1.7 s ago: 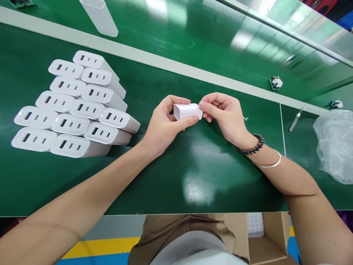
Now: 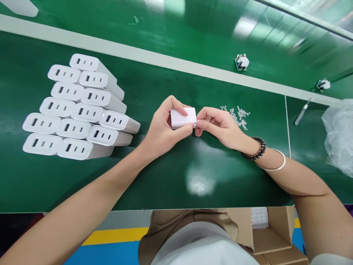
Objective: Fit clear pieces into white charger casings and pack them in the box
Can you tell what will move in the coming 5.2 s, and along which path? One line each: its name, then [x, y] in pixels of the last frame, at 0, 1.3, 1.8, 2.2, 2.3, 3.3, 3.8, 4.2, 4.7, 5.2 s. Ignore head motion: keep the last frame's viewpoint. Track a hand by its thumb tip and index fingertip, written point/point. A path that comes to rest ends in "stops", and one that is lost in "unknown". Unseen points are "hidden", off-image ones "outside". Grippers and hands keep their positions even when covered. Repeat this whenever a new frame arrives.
white charger casing: [183, 118] [177, 125] [174, 111] [172, 93] [172, 89] [168, 34] stops
white charger casing: [119, 122] [119, 122] [119, 122] [136, 124] [140, 124] [175, 127] [170, 97] [169, 97] [170, 98] [166, 90]
left hand: [195, 126]/[183, 117] [192, 129]/[179, 122] [185, 120]/[179, 98] [148, 153]/[145, 143] [129, 154]/[118, 135] [178, 140]/[185, 130] [177, 105]/[169, 81] [179, 108]/[170, 82] [180, 109]/[171, 78] [175, 101]/[166, 76]
right hand: [196, 124]/[199, 129] [190, 131]/[197, 132] [186, 123]/[183, 111] unknown

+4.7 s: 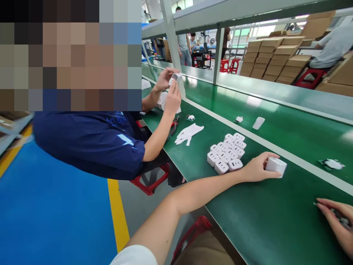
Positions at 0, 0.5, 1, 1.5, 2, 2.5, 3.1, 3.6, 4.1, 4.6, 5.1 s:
white charger casing: [276, 167] [275, 161] [274, 161] [274, 161] [274, 161] [271, 166] [275, 170] [275, 176] [279, 178] [277, 175] [281, 173]
left hand: [283, 177]/[279, 157] [279, 171]/[276, 154] [280, 171]/[277, 154] [279, 171]/[277, 155] [279, 171]/[277, 155] [282, 170]/[275, 160] [278, 181]/[277, 165] [283, 187]/[284, 173] [282, 187]/[282, 174] [286, 189]/[278, 171] [292, 180]/[288, 182]

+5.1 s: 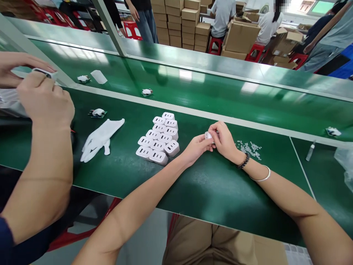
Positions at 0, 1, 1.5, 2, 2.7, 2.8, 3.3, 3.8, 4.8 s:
white charger casing: [209, 137] [207, 136] [207, 136] [209, 137] [211, 138] [212, 139] [213, 142] [215, 144] [216, 147]
left hand: [217, 139]/[216, 142] [214, 139]/[212, 140] [214, 140]/[212, 140] [214, 140]/[212, 140] [213, 141]/[213, 141] [214, 142]/[213, 142] [217, 144]/[213, 146] [216, 145]/[213, 148] [217, 146]/[214, 149]
right hand: [212, 130]/[211, 134] [211, 132]/[209, 134] [212, 132]/[210, 134] [212, 130]/[211, 134] [209, 132]/[211, 133] [210, 133]/[212, 134] [210, 136]/[213, 136] [211, 137]/[213, 138] [212, 139]/[211, 139]

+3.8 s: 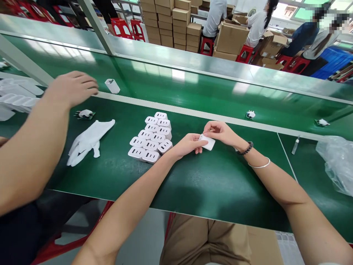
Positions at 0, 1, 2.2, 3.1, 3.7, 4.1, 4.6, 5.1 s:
white charger casing: [207, 142] [208, 145] [208, 143] [207, 143] hidden hidden hidden outside

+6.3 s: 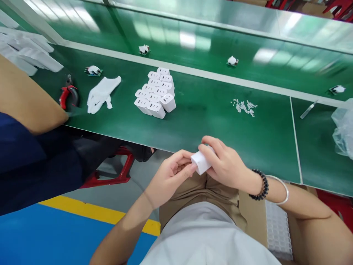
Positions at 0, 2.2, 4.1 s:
white charger casing: [202, 160] [200, 167] [179, 56]
left hand: [197, 165]/[199, 164] [206, 167]/[198, 159] unknown

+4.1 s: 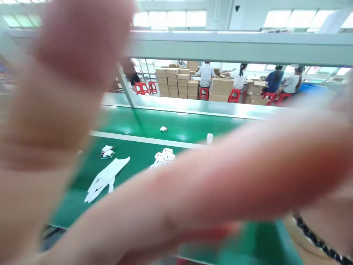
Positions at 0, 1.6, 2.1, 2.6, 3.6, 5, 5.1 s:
white charger casing: hidden [210, 184] [216, 171] [214, 170] [208, 166] [196, 166] [195, 166]

